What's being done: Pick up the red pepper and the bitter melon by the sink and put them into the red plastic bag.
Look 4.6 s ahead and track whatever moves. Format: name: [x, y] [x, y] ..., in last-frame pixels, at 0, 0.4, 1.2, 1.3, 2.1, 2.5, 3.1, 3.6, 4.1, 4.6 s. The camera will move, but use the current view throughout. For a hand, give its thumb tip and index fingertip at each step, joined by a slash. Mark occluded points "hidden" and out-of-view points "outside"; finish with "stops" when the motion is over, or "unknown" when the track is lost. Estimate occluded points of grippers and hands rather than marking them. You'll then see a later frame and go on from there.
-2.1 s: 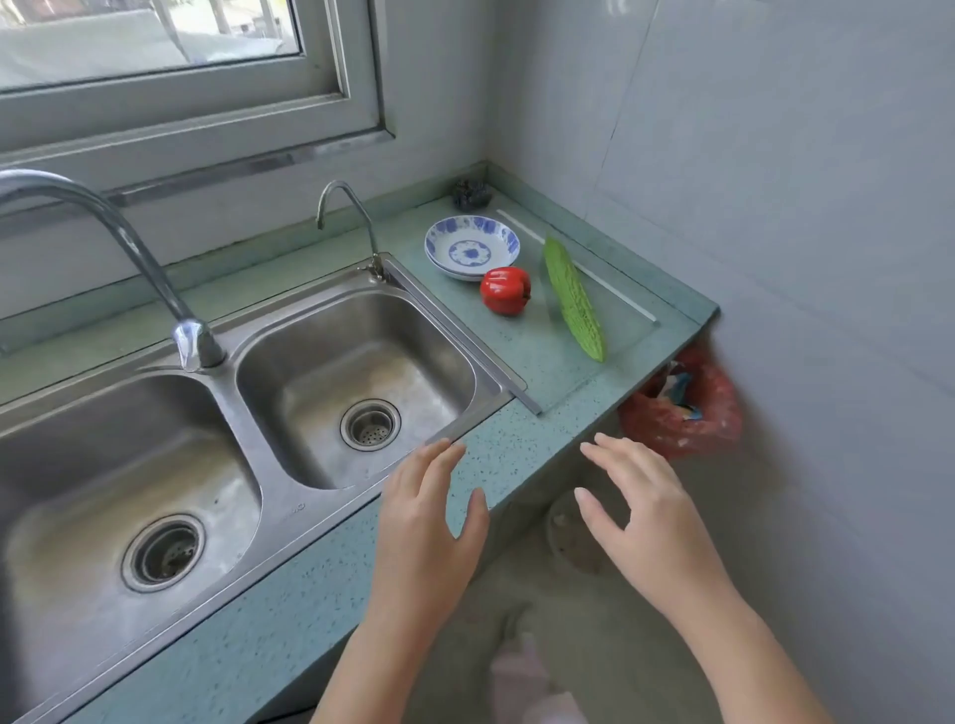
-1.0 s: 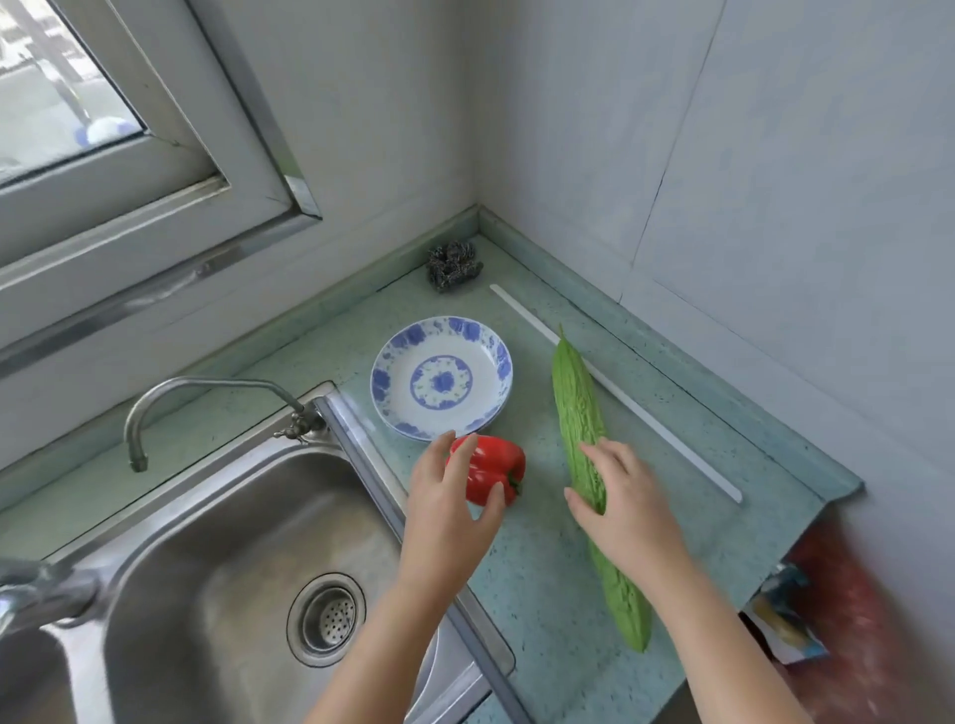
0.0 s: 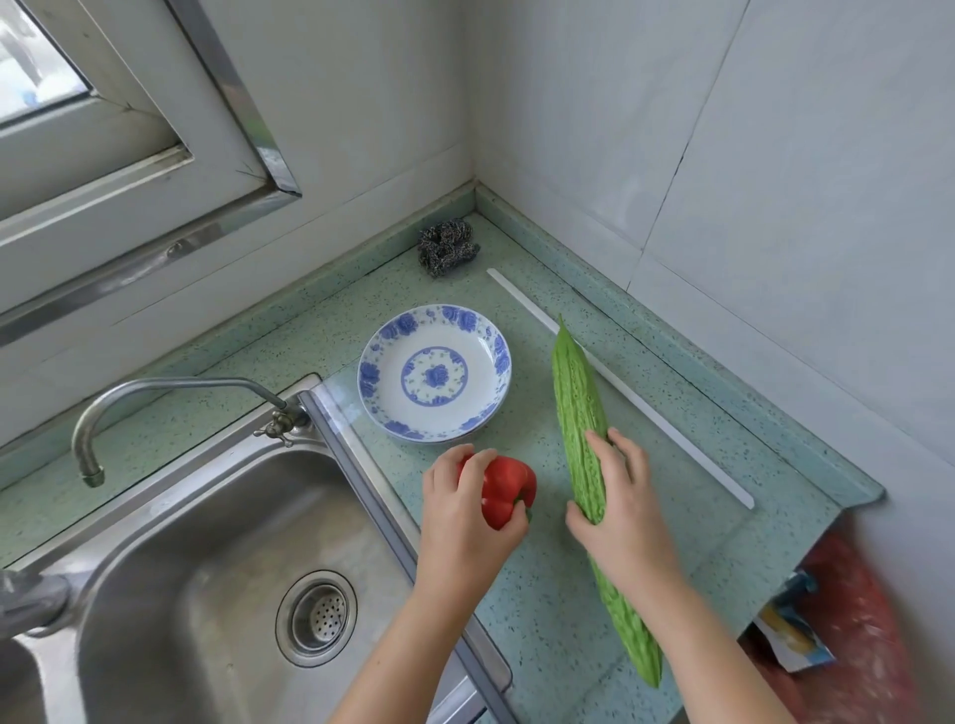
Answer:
red bell pepper: [498, 491] [461, 523] outside outside hidden hidden hidden hidden hidden hidden
green bitter melon: [597, 500] [575, 522] outside outside hidden hidden hidden hidden hidden hidden
left hand: [519, 506]/[495, 452] [482, 529]/[451, 475] outside outside unknown
right hand: [569, 500]/[584, 430] [542, 522]/[556, 436] outside outside unknown

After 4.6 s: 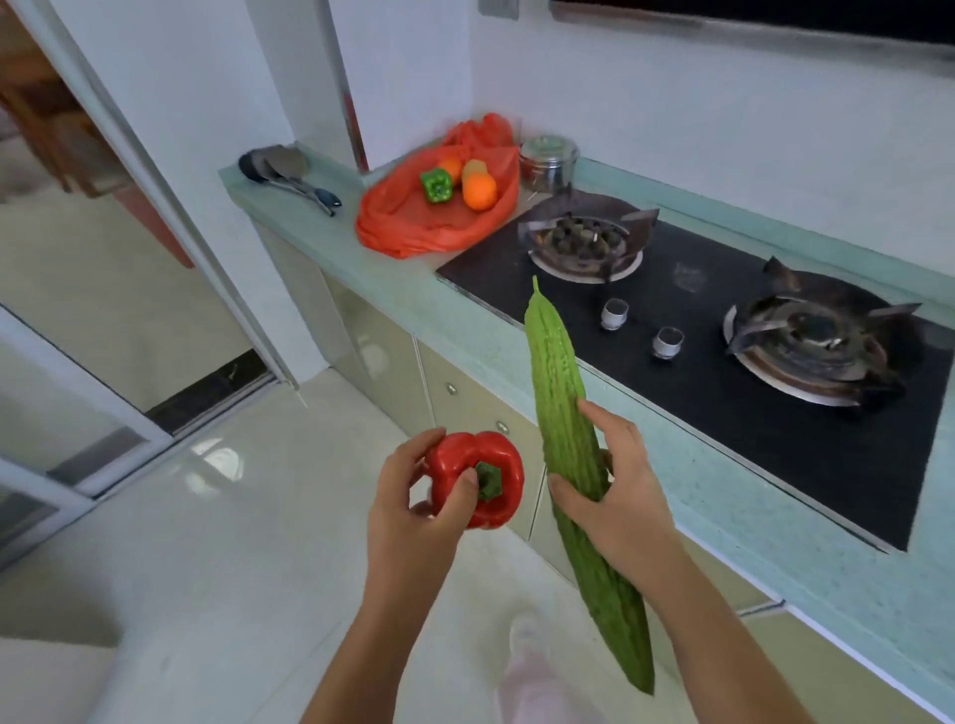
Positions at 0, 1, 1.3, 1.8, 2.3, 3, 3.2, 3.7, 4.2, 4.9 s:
red bell pepper: [475, 479] [330, 247] [312, 247] [316, 190] [378, 178] [428, 196] [440, 200] [451, 208] stops
green bitter melon: [582, 485] [390, 211] [369, 200] [363, 161] [409, 160] [417, 199] [421, 209] [428, 216] stops
left hand: [471, 476]/[455, 434] [313, 222]/[303, 202] [294, 220]/[288, 207] [303, 162]/[302, 152] [373, 156]/[375, 142] [416, 174]/[433, 172] [427, 178]/[445, 176] [438, 193]/[456, 185] [421, 175]/[437, 171] [390, 204]/[410, 206]
right hand: [549, 476]/[572, 395] [375, 216]/[391, 170] [356, 205]/[371, 165] [352, 162]/[371, 130] [406, 150]/[437, 130] [423, 182]/[452, 182] [425, 194]/[453, 194] [433, 205]/[461, 205] [418, 194]/[446, 182] [382, 216]/[404, 212]

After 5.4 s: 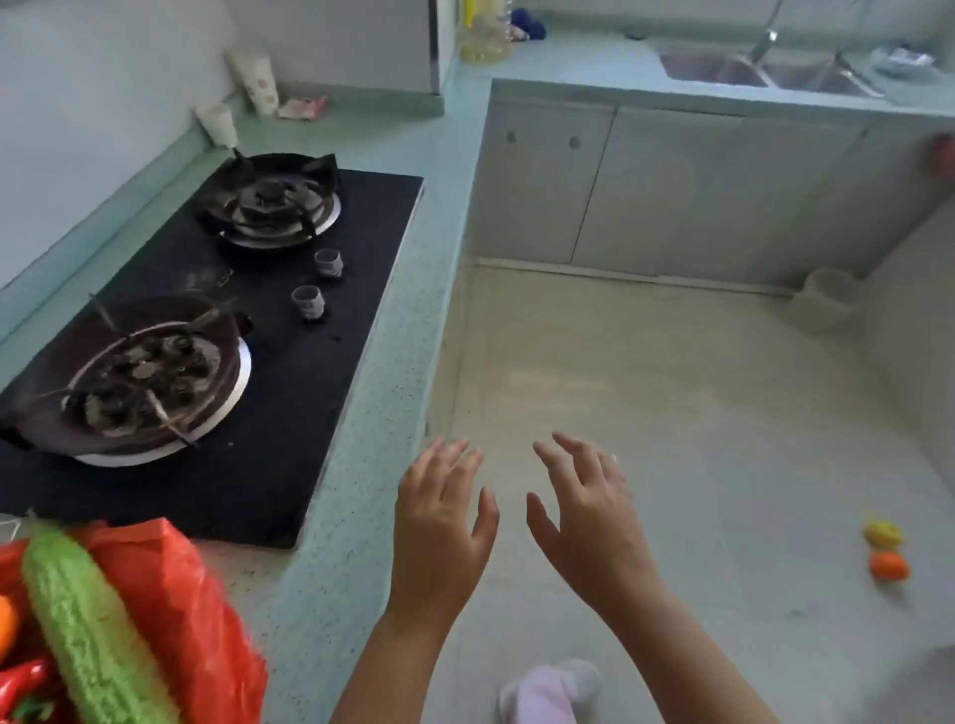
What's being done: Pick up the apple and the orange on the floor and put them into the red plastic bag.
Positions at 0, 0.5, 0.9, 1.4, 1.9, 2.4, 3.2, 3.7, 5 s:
left hand: [484, 484]/[478, 448] [763, 368]/[760, 346] [934, 367]/[927, 354] outside outside outside outside [953, 511]/outside [885, 520]/[908, 520]
right hand: [533, 500]/[541, 449] [843, 404]/[854, 381] outside outside outside outside outside [954, 538]/outside [892, 556]/[912, 568]

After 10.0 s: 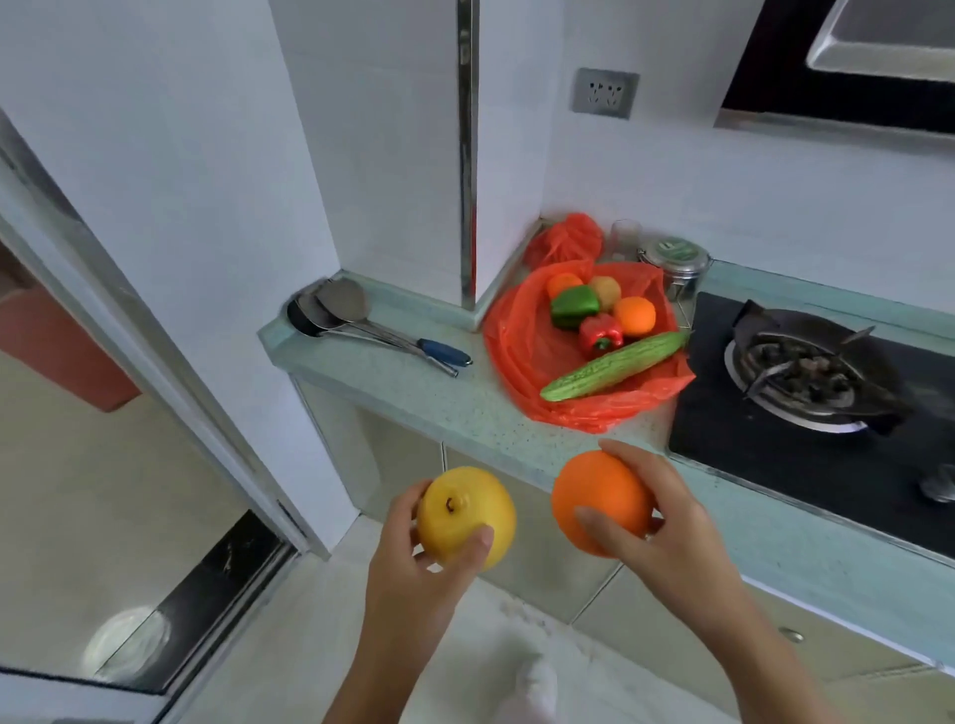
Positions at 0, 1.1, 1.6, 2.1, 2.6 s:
yellow apple: [466, 517] [542, 315] [545, 314] stops
orange: [603, 503] [579, 324] [569, 343] [566, 341] [571, 328]
left hand: [495, 528]/[443, 480] [556, 320]/[530, 299] [558, 320]/[534, 294] [555, 318]/[533, 292] [552, 315]/[540, 289]
right hand: [567, 516]/[599, 446] [560, 332]/[572, 301] [548, 366]/[566, 325] [544, 364]/[562, 320] [564, 331]/[574, 309]

